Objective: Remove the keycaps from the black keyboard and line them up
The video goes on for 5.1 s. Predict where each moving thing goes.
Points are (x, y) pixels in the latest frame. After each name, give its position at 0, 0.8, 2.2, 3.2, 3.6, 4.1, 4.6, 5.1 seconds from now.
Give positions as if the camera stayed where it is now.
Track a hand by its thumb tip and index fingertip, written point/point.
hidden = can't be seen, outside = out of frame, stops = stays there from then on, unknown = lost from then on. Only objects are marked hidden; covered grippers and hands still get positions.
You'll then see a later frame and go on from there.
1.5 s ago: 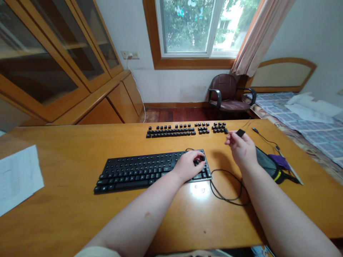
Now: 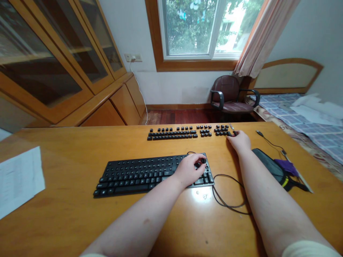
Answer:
wire keycap puller: (235, 133) (215, 153) (213, 158) (232, 141) (232, 140) (230, 136) stops
small black keycap: hidden (202, 155) (201, 154) (226, 143) (226, 140) (225, 136) stops
left hand: (204, 165)/(207, 159) (202, 160)/(201, 156) (200, 158)/(200, 154) stops
right hand: (227, 137)/(232, 135) (203, 159)/(202, 153) (206, 157)/(202, 156) (227, 143)/(228, 144) (227, 141)/(228, 141) (226, 137)/(227, 137) (227, 138)/(228, 137) (229, 136)/(230, 135)

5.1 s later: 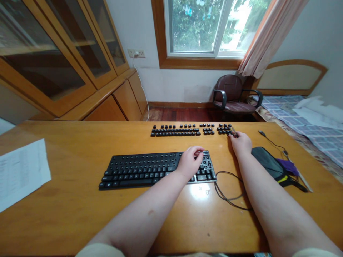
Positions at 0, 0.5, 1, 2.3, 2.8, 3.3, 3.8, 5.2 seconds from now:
wire keycap puller: (234, 133) (227, 147) (211, 154) (210, 154) (218, 152) (220, 148) (221, 148) (232, 146)
small black keycap: hidden hidden hidden hidden (208, 162) (209, 160) (207, 158) (222, 142)
left hand: (202, 155)/(205, 152) (203, 161)/(207, 161) (207, 173)/(202, 163) (207, 168)/(204, 164) (208, 163)/(207, 158) (207, 162)/(209, 159) (207, 163)/(211, 158) (209, 161)/(207, 154)
right hand: (231, 135)/(233, 135) (223, 148)/(218, 144) (210, 157)/(206, 156) (207, 159)/(205, 162) (212, 155)/(211, 156) (215, 151)/(214, 150) (216, 150)/(215, 152) (222, 146)/(223, 142)

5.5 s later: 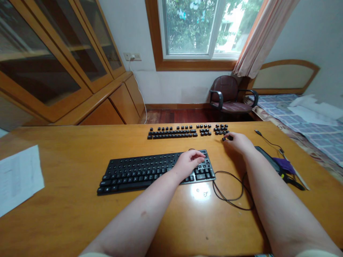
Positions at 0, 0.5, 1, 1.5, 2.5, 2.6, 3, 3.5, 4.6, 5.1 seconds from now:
wire keycap puller: (229, 138) (229, 139) (227, 135) (228, 135) (227, 136) (227, 136) (239, 126) (205, 153) (202, 160) (204, 155)
left hand: (204, 159)/(204, 158) (204, 160)/(204, 159) (204, 159)/(205, 159) (204, 159)/(205, 160) (205, 159)/(205, 159) (205, 159)/(205, 159) (202, 157)/(203, 158) (190, 148)/(193, 149) (194, 162)/(198, 162) (201, 165)/(202, 162)
right hand: (226, 141)/(225, 139) (224, 141)/(224, 138) (223, 137)/(224, 135) (224, 137)/(224, 135) (223, 137)/(223, 134) (223, 137)/(223, 134) (236, 128)/(234, 125) (202, 157)/(203, 154) (198, 164)/(196, 163) (201, 159)/(199, 158)

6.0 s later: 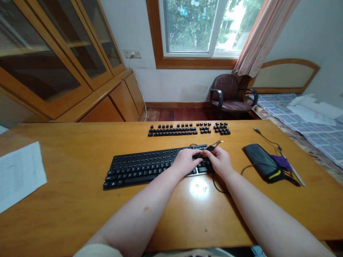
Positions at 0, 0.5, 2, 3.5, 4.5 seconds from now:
wire keycap puller: (210, 148) (211, 151) (213, 145) (216, 144) (212, 152)
right hand: (205, 151)/(204, 152) (205, 153)/(202, 154) (208, 148)/(206, 150) (212, 148)/(211, 148) (204, 155)/(204, 151)

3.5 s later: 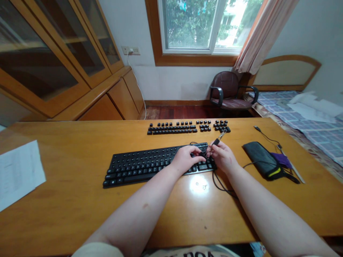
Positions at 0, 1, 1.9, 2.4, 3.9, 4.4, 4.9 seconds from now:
black keyboard: (159, 164) (159, 163) (159, 163) (159, 163) (159, 163) (161, 164) (167, 164)
wire keycap puller: (216, 142) (212, 150) (225, 134) (224, 132) (226, 129) (220, 133) (195, 150)
small black keycap: (206, 156) (203, 149) (218, 135) stops
left hand: (206, 160)/(202, 155) (200, 153)/(203, 147) (199, 149)/(202, 149) (199, 150)/(203, 149) (200, 150)/(204, 149) (170, 185)/(173, 152) (177, 182)/(179, 158)
right hand: (212, 146)/(211, 146) (204, 153)/(204, 149) (219, 136)/(220, 133) (219, 134)/(219, 132) (221, 129)/(223, 128) (215, 136)/(213, 132) (192, 155)/(191, 152)

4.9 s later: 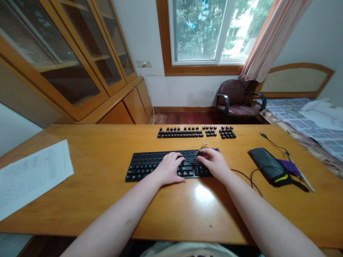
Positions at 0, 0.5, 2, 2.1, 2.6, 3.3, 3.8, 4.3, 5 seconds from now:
wire keycap puller: (201, 153) (200, 154) (192, 165) (197, 160) (206, 153) (204, 159) (201, 160) (228, 147) (205, 135)
wide black keycap: hidden hidden (188, 165) (190, 163) (194, 158) (194, 157) (193, 158) (215, 139) (201, 138)
left hand: (184, 182)/(186, 160) (195, 168)/(194, 161) (194, 168)/(195, 167) (195, 169)/(195, 164) (191, 159)/(192, 157) (191, 160)/(191, 155) (193, 161)/(193, 156) (187, 154)/(187, 158) (186, 153)/(186, 158)
right hand: (199, 157)/(197, 154) (198, 157)/(197, 156) (196, 168)/(190, 164) (198, 163)/(194, 161) (203, 155)/(202, 156) (200, 160)/(199, 155) (200, 160)/(196, 156) (219, 143)/(219, 139) (204, 140)/(204, 138)

